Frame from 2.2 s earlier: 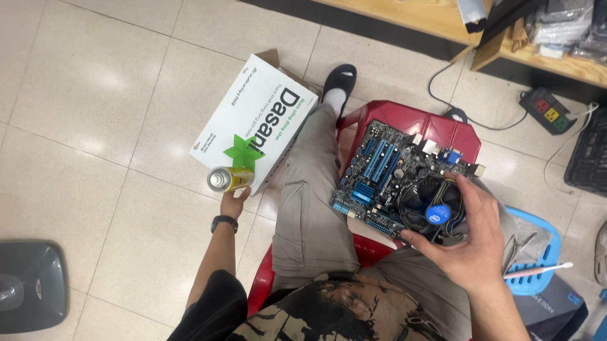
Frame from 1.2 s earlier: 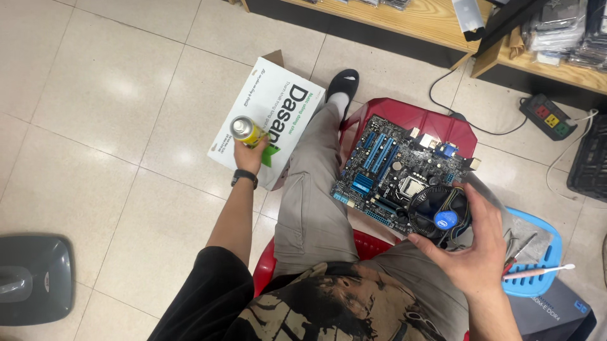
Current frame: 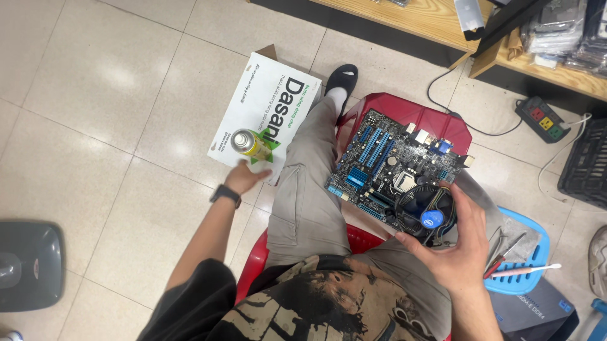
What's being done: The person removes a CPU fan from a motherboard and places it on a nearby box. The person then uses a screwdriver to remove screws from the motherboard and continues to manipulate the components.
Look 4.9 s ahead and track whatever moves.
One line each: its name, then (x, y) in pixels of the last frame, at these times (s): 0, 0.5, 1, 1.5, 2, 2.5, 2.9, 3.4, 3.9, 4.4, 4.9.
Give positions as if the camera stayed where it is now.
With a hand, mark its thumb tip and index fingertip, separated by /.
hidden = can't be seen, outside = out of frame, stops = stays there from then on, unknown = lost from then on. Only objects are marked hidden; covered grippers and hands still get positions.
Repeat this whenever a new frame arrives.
black CPU fan with blue hub: (427, 214) (367, 156) (291, 87) (288, 100) stops
black and blue motherboard: (396, 173) (396, 173) (396, 173) (396, 173) (405, 177) (412, 157) (413, 153) (414, 169) (416, 162) (414, 165) (411, 169)
left hand: (272, 171)/(244, 162) (361, 156)/(361, 136) (287, 78)/(278, 88) (290, 98)/(267, 108) (393, 152)/(360, 132) (392, 133)/(364, 120) (388, 137)/(362, 120) (393, 159)/(359, 135) (392, 147)/(361, 130) (392, 155)/(359, 135) (390, 163)/(356, 141)
right hand: (401, 234)/(452, 186) (353, 188)/(391, 112) (466, 238)/(507, 209) (461, 232)/(484, 207) (442, 198)/(456, 191) (468, 159)/(476, 158) (471, 169)/(477, 163) (454, 190)/(474, 176) (445, 186)/(472, 176) (440, 188)/(468, 179) (429, 195)/(463, 185)

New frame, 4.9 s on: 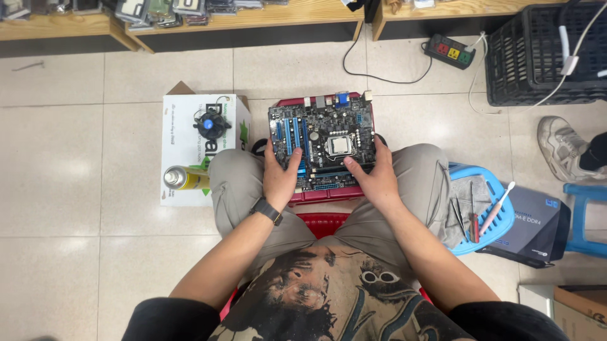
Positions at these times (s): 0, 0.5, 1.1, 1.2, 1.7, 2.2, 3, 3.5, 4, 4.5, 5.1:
yellow spray can: (187, 178) (187, 178) (187, 178) (187, 178) (189, 153) (218, 100) (277, 76) (272, 62) stops
black CPU fan with blue hub: (211, 125) (211, 125) (211, 125) (211, 125) (222, 104) (274, 80) (334, 87) (331, 74) stops
white Dasani cardboard box: (201, 150) (201, 150) (201, 150) (203, 150) (211, 127) (251, 88) (306, 75) (306, 67) stops
left hand: (299, 146)/(268, 139) (302, 149)/(265, 137) (218, 199)/(206, 219) (216, 189)/(204, 210) (214, 172)/(190, 176) (221, 129)/(207, 118) (257, 101)/(249, 86) (259, 104)/(250, 101) (299, 136)/(266, 129) stops

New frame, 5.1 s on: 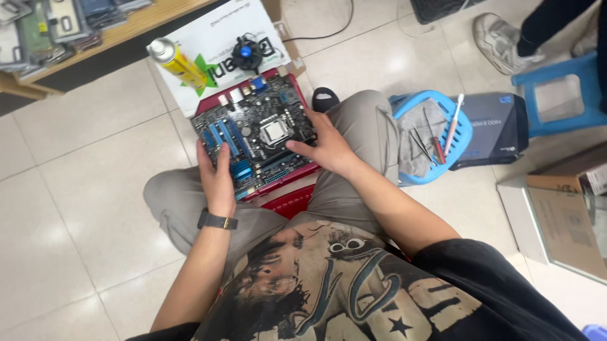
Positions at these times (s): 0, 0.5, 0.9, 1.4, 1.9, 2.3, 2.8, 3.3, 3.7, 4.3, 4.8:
left hand: (226, 141)/(197, 138) (233, 143)/(200, 139) (231, 142)/(198, 138) (230, 145)/(201, 138) (242, 152)/(211, 138) (251, 160)/(205, 145) (258, 166)/(210, 146) (257, 166)/(210, 146) (253, 158)/(211, 145) stops
right hand: (286, 149)/(305, 112) (343, 121)/(357, 99) (415, 157)/(428, 147) (434, 143)/(436, 146) (426, 150)/(434, 145) (355, 112)/(355, 100) (320, 138)/(317, 133) (321, 139)/(318, 136) (311, 133)/(315, 130) (316, 136)/(315, 136) (317, 134)/(318, 135)

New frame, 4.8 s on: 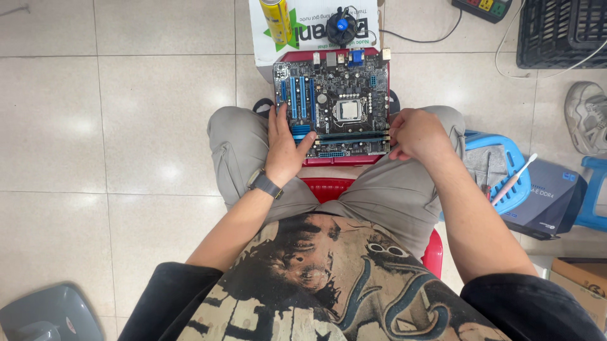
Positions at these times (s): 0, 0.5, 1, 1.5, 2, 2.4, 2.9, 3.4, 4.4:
black RAM stick: (352, 140) (352, 140) (353, 140) (356, 136) (376, 8) (378, 15) (356, 11) stops
left hand: (314, 131)/(283, 102) (316, 131)/(307, 114) (324, 143)/(321, 141) (326, 137)/(324, 135) (308, 24)/(304, 11) (297, 37)/(295, 36) (303, 43)/(303, 41) (328, 107)/(323, 103) (329, 135)/(326, 134)
right hand: (389, 134)/(389, 135) (399, 129)/(395, 125) (382, 141)/(383, 135) (386, 130)/(391, 129) (412, 15)/(413, 18) (395, 22)/(396, 22) (376, 22)/(386, 25) (370, 82)/(371, 78) (373, 132)/(378, 132)

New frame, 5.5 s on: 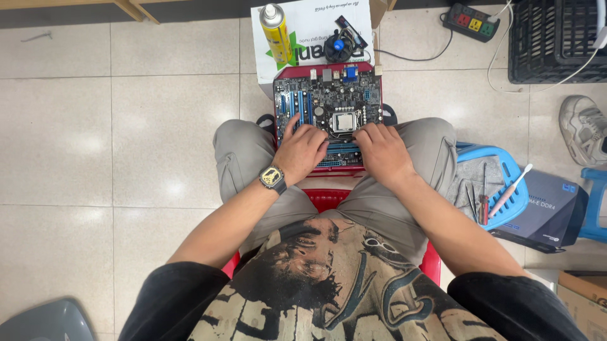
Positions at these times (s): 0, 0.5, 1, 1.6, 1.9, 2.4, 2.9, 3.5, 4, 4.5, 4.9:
black RAM stick: (341, 140) (341, 105) (328, 14) (315, 44) (318, 40) stops
black tweezers: (471, 201) (471, 201) (471, 201) (471, 201) (471, 201) (471, 201) (471, 201) (471, 201) (481, 199) (494, 206) (484, 166)
left hand: (328, 142)/(325, 138) (314, 111)/(312, 108) (303, 57)/(294, 52) (307, 56)/(306, 58) (299, 51)/(299, 53) (291, 60)/(288, 59) (319, 106)/(308, 84) (318, 102)/(306, 85) (319, 103)/(306, 85) (329, 117)/(322, 92) (327, 117)/(325, 117)
right hand: (357, 139)/(360, 139) (373, 101)/(373, 100) (352, 5)/(351, 9) (328, 27)/(331, 29) (337, 6)/(340, 0) (441, 125)/(440, 115) (447, 194)/(465, 171) (479, 207)/(490, 205) (474, 205)/(484, 205) (492, 208)/(496, 215) (482, 164)/(480, 165)

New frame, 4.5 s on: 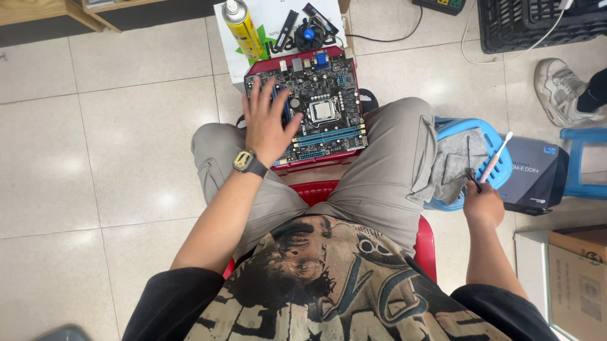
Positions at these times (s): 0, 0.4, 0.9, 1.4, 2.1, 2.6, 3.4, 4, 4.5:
black tweezers: (472, 179) (447, 144) (301, 128) (303, 127) (289, 144) (288, 145) (294, 148) (287, 193) (302, 156)
left hand: (301, 113)/(290, 89) (297, 113)/(296, 113) (303, 121)/(289, 110) (311, 126)/(291, 107) (319, 164)/(297, 113) (312, 162)/(297, 112) stops
right hand: (472, 180)/(477, 186) (454, 141)/(453, 142) (333, 126)/(340, 129) (335, 127)/(342, 130) (318, 154)/(314, 130) (314, 161)/(312, 126) (319, 160)/(314, 126) (311, 186)/(307, 166) (323, 152)/(326, 122)

